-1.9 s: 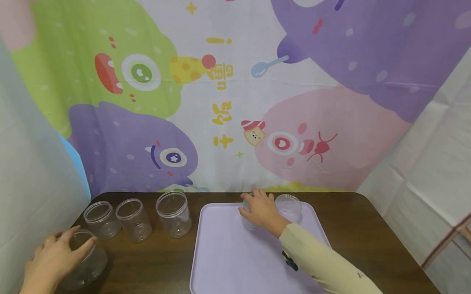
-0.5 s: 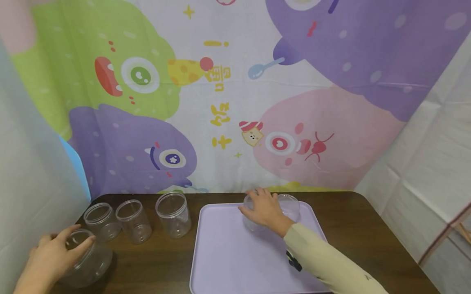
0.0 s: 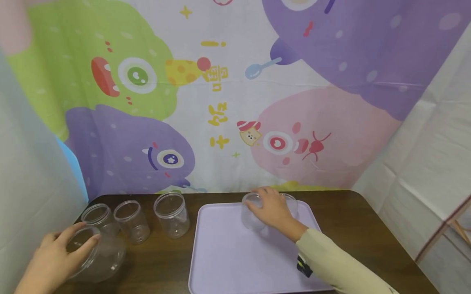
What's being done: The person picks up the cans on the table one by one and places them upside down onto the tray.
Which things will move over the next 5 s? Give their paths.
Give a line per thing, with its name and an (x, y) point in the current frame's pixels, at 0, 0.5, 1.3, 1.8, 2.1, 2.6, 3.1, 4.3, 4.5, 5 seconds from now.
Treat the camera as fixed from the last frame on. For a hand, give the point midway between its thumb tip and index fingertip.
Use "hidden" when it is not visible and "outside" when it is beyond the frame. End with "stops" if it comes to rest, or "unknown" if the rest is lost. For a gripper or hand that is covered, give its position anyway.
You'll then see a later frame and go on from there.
wide clear plastic jar: (96, 254) (111, 249) (127, 249) (140, 247) (151, 245) (166, 242) (177, 239) (210, 233) (215, 231) (223, 231)
left hand: (96, 224) (106, 220) (119, 223) (131, 223) (140, 221) (155, 217) (164, 215) (190, 212) (196, 211) (203, 211)
right hand: (246, 194) (257, 194) (265, 199) (270, 200) (269, 201) (271, 203) (269, 204) (267, 205) (266, 206) (262, 208)

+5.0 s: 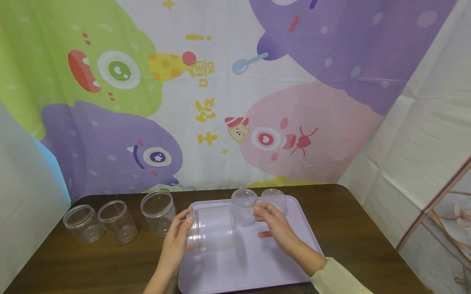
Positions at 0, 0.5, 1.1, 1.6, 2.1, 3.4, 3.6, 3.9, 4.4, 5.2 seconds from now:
wide clear plastic jar: (212, 229) (218, 229) (222, 229) (223, 228) (224, 228) (234, 226) (236, 225) (238, 222) (236, 222) (229, 222)
left hand: (192, 209) (196, 209) (201, 209) (201, 209) (202, 209) (200, 211) (192, 209) (176, 205) (165, 196) (166, 193)
right hand: (251, 204) (246, 203) (241, 205) (241, 204) (239, 203) (244, 199) (245, 196) (245, 194) (243, 194) (235, 194)

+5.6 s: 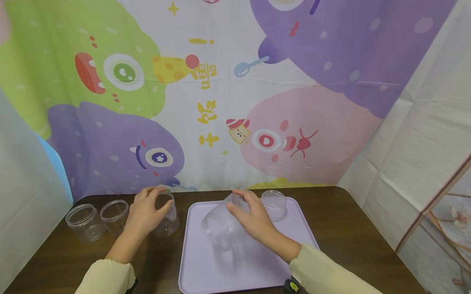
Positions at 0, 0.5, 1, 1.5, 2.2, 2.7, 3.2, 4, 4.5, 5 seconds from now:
wide clear plastic jar: (225, 220) (222, 218) (219, 215) (215, 214) stops
right hand: (228, 195) (219, 194) (211, 193) (207, 193) (204, 194) (202, 195) (201, 196) (195, 198) (195, 198) (199, 194)

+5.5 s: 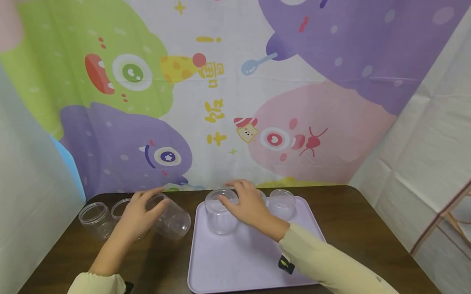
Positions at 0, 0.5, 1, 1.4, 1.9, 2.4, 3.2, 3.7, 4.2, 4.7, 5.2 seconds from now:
tall clear plastic jar: (169, 217) (172, 221) (182, 224) (194, 226) (205, 225) (214, 223) (225, 220) (233, 220) (239, 219) (244, 219) (247, 221)
left hand: (167, 192) (166, 195) (172, 198) (180, 200) (189, 200) (194, 200) (201, 201) (206, 203) (212, 204) (218, 205) (220, 207)
right hand: (221, 189) (238, 191) (251, 192) (257, 194) (257, 197) (256, 199) (253, 201) (253, 201) (256, 200) (260, 199) (261, 198)

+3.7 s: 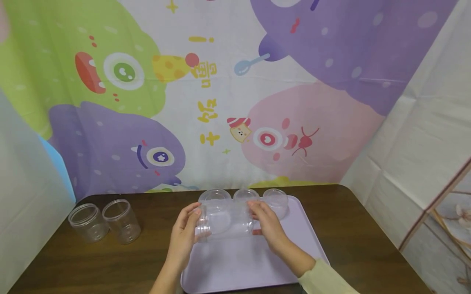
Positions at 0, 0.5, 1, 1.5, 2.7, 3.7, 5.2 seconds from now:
tall clear plastic jar: (226, 220) (233, 219) (238, 219) (240, 220) (262, 223) (272, 224) (284, 223)
left hand: (200, 203) (206, 204) (211, 205) (213, 207) (168, 207) (139, 201) (127, 197)
right hand: (246, 201) (249, 200) (253, 198) (255, 197) (273, 197) (281, 197) (290, 197)

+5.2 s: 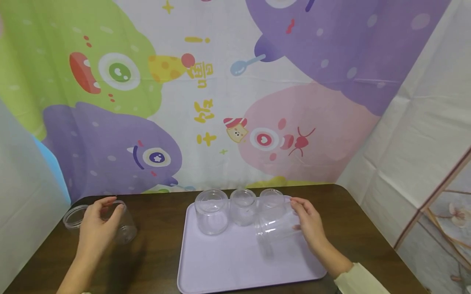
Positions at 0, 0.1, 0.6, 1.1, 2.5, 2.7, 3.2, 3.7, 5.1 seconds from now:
right hand: (287, 197) (287, 197) (286, 195) (282, 197) (277, 202) (277, 202) (276, 204) (273, 205) (270, 203)

